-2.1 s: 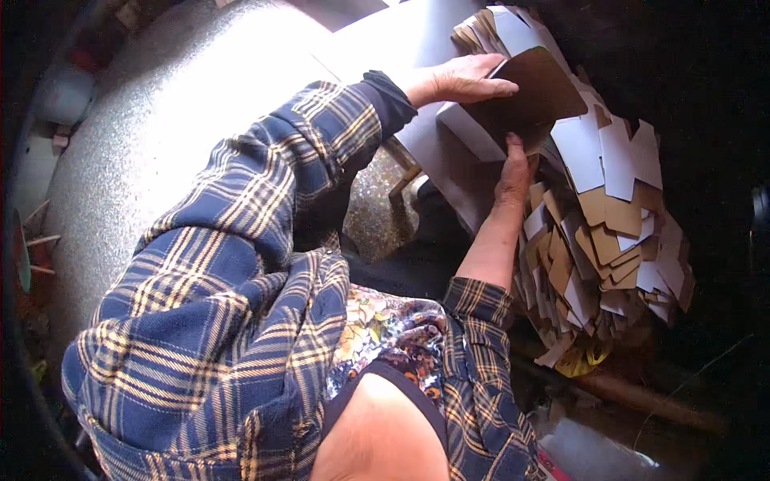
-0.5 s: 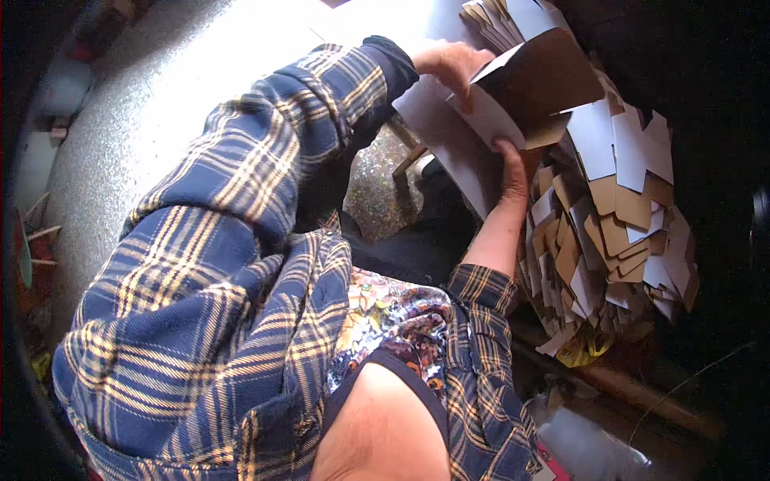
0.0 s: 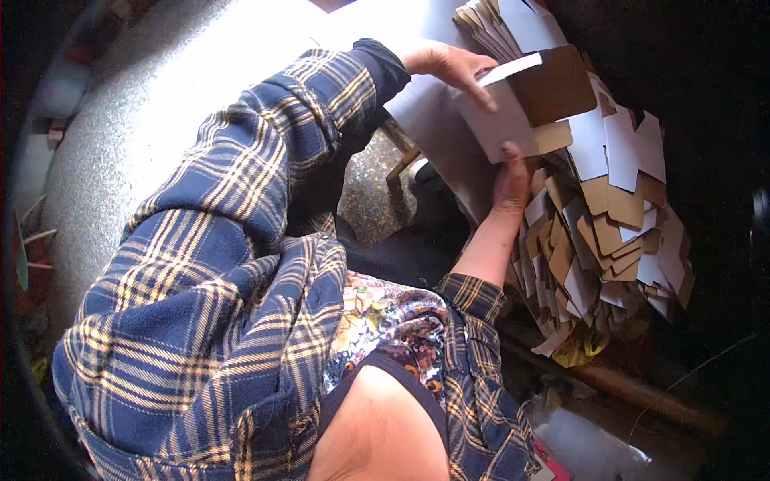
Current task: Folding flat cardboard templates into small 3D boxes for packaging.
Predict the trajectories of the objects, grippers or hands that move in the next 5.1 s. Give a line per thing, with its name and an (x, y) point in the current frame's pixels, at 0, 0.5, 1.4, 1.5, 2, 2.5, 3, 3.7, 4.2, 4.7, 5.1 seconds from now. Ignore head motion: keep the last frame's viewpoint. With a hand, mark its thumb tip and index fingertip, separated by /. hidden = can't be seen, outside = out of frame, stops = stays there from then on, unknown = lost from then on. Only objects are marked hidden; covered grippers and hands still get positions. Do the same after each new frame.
folded white cardboard box: (520, 107) (551, 101) (560, 95) (553, 94) (545, 99) (525, 95) (505, 98) stops
left hand: (491, 113)/(497, 79) (534, 58)/(529, 65) (519, 64)/(521, 40) (510, 95)/(525, 50) (477, 112)/(512, 72) (507, 97)/(524, 47) (491, 96)/(511, 57) (480, 81)/(504, 63) (482, 91)/(505, 69) (479, 101)/(501, 72) (497, 107)/(503, 67)
right hand: (507, 140)/(516, 123) (575, 135)/(543, 96) (535, 123)/(565, 111) (522, 125)/(548, 110) (517, 132)/(555, 112) (498, 126)/(571, 111) (476, 130)/(540, 109) (502, 120)/(557, 121) (486, 120)/(538, 108) (480, 121)/(529, 104) (481, 123)/(528, 104)

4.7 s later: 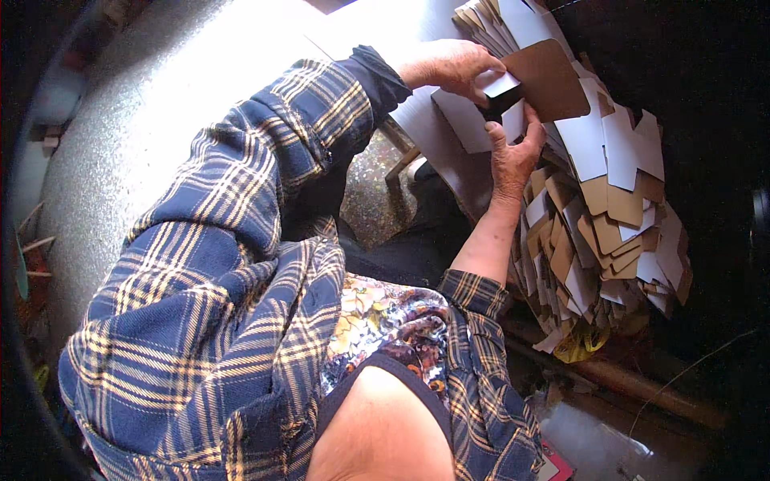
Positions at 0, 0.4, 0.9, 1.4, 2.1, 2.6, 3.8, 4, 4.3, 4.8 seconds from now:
folded white cardboard box: (503, 101) (503, 102) (506, 101) (498, 98) (482, 87) (478, 78) hidden hidden hidden hidden
left hand: (478, 103)/(500, 73) (497, 108)/(502, 69) (494, 65)/(505, 53) (514, 66)/(513, 37) (511, 52)/(522, 45) (500, 35)/(509, 33) (146, 166)/(146, 159) (259, 44)/(271, 27) (524, 105)/(542, 90) (515, 118)/(521, 100)
right hand: (480, 124)/(528, 105) (481, 126)/(527, 105) (534, 130)/(555, 118) (521, 124)/(539, 102) (519, 102)/(540, 90) (509, 95)/(532, 80) (432, 115)/(443, 96) (438, 116)/(450, 97) (532, 134)/(551, 119) (563, 170)/(595, 156)

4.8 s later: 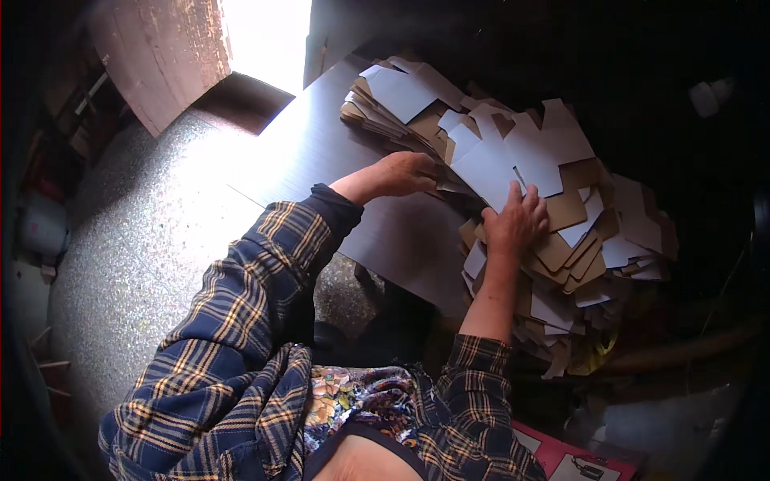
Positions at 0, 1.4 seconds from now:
flat white cardboard template: (520, 153) (480, 148)
left hand: (431, 189)/(433, 169) (411, 170)/(415, 144)
right hand: (493, 210)/(515, 184) (450, 201)/(469, 179)

